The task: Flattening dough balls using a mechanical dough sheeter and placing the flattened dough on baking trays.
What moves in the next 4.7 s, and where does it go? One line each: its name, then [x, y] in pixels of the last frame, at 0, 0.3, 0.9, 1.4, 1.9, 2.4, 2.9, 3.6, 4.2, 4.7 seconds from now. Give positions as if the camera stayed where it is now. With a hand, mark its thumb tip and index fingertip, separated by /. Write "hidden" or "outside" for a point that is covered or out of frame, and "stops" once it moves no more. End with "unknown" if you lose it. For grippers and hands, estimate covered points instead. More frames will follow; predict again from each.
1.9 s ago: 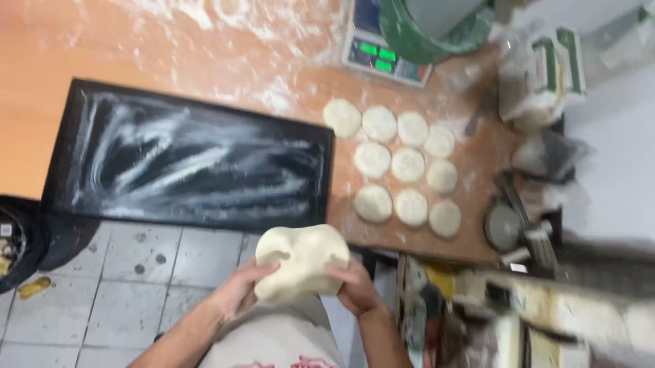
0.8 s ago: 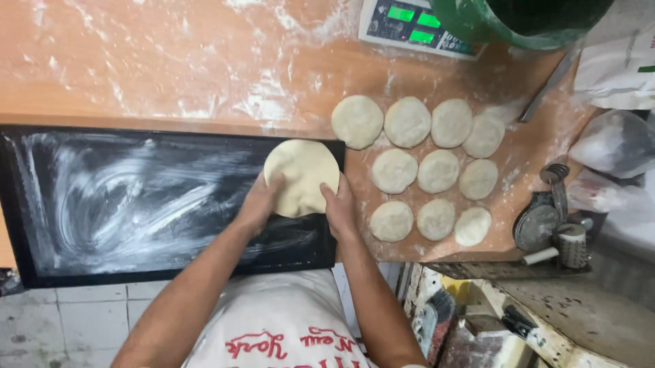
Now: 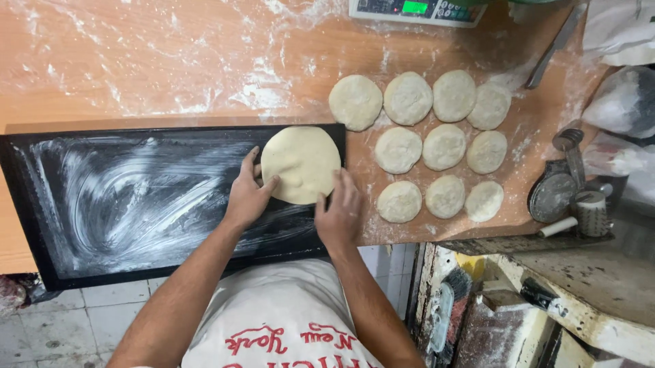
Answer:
flat round dough disc: [300, 164] [305, 166] [315, 174] [315, 174] [315, 174] hidden hidden hidden hidden hidden
round dough piece: [399, 201] [399, 201] [384, 202] [389, 207] [494, 318] outside outside outside outside outside
left hand: [276, 177]/[254, 148] [280, 186]/[254, 146] [316, 210]/[319, 173] [377, 240]/[373, 220] [627, 362]/[581, 353] outside outside outside outside outside
right hand: [319, 194]/[338, 170] [309, 201]/[316, 178] [401, 210]/[406, 200] [428, 235]/[431, 217] outside outside outside outside outside outside

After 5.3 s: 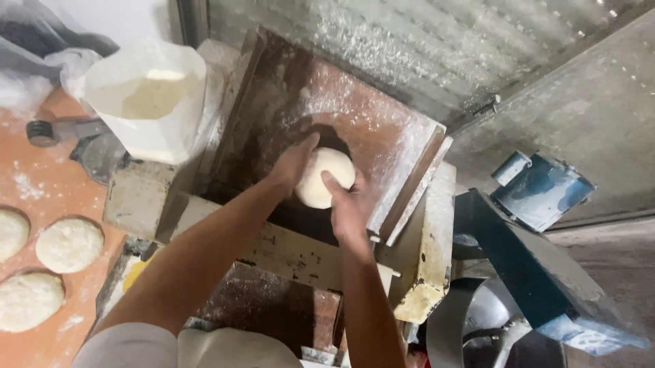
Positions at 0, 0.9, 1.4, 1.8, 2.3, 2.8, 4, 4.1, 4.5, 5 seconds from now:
round dough piece: [324, 177] [327, 178] [322, 185] [326, 190] [319, 192] [329, 181] [260, 213] [260, 213] [246, 270] [296, 239]
left hand: [316, 134]/[319, 153] [315, 134]/[319, 147] [321, 133]/[321, 163] [334, 148]/[331, 176] [316, 142]/[323, 169] [316, 138]/[324, 157] [248, 269]/[268, 278] [249, 256]/[272, 264] [204, 263]/[234, 255] [252, 281]/[260, 275]
right hand: [326, 176]/[336, 163] [335, 178]/[345, 164] [318, 189]/[326, 173] [330, 186]/[334, 172] [317, 196]/[330, 183] [327, 180]/[338, 161] [275, 317]/[272, 308] [272, 322]/[268, 309] [273, 258]/[270, 248] [323, 217]/[318, 208]

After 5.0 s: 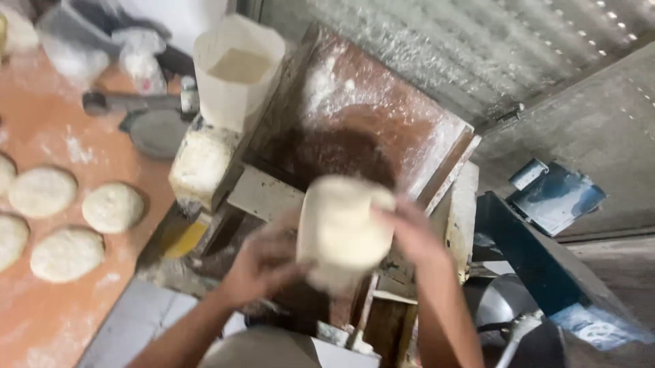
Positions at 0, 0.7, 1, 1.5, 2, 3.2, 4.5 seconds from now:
round dough piece: [346, 231] [317, 198] [301, 216] [290, 308] [335, 177] [294, 303] [319, 204]
left hand: [299, 264]/[305, 259] [238, 225]/[265, 216] [245, 222]/[271, 219] [245, 315]/[281, 295] [268, 276]/[274, 254] [224, 297]/[272, 280] [250, 231]/[282, 215]
right hand: [371, 212]/[365, 201] [324, 276]/[319, 269] [331, 244]/[311, 238] [340, 299]/[324, 281] [359, 158]/[362, 142] [335, 304]/[313, 280] [337, 247]/[319, 238]

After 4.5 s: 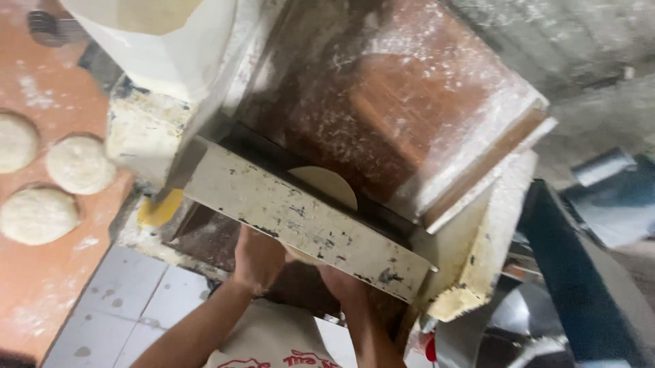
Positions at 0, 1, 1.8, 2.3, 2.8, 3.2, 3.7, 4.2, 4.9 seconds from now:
round dough piece: [319, 199] outside outside outside outside outside outside outside outside
left hand: [246, 216]/[283, 205] outside outside outside outside outside outside outside outside
right hand: [337, 249]/[321, 236] outside outside outside outside outside outside outside outside

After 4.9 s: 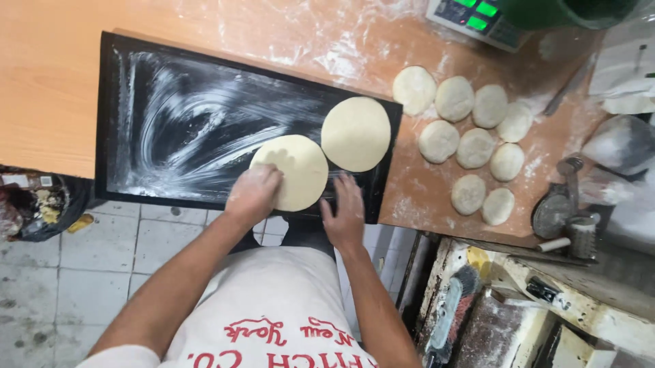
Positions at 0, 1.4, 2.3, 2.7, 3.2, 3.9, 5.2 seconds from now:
round dough piece: [290, 172] [339, 214] hidden hidden hidden hidden hidden
round dough piece: [438, 141] [476, 270] outside outside outside outside outside
left hand: [275, 188]/[276, 175] [526, 259]/[500, 261] outside outside outside outside outside
right hand: [323, 199]/[338, 176] [505, 296]/[511, 280] outside outside outside outside outside

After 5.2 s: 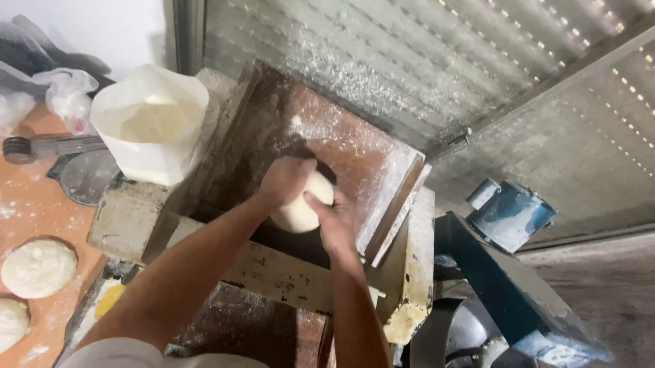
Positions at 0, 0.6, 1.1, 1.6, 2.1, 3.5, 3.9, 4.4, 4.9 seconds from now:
round dough piece: [305, 202] [310, 198] [316, 191] [309, 189] [267, 211] [299, 177] [271, 209] [252, 262] [279, 260]
left hand: [309, 162]/[307, 178] [317, 153]/[313, 179] [306, 148]/[311, 165] [321, 144]/[306, 160] [221, 269]/[239, 268] [200, 272]/[213, 280] [203, 266]/[233, 253] [224, 309]/[238, 267] [222, 308]/[261, 263]
right hand: [306, 198]/[314, 186] [309, 195]/[317, 181] [324, 185]/[329, 174] [312, 186]/[320, 172] [298, 245]/[303, 233] [312, 150]/[317, 146] [290, 270]/[291, 270] [299, 259]/[291, 248] [334, 251]/[326, 235]

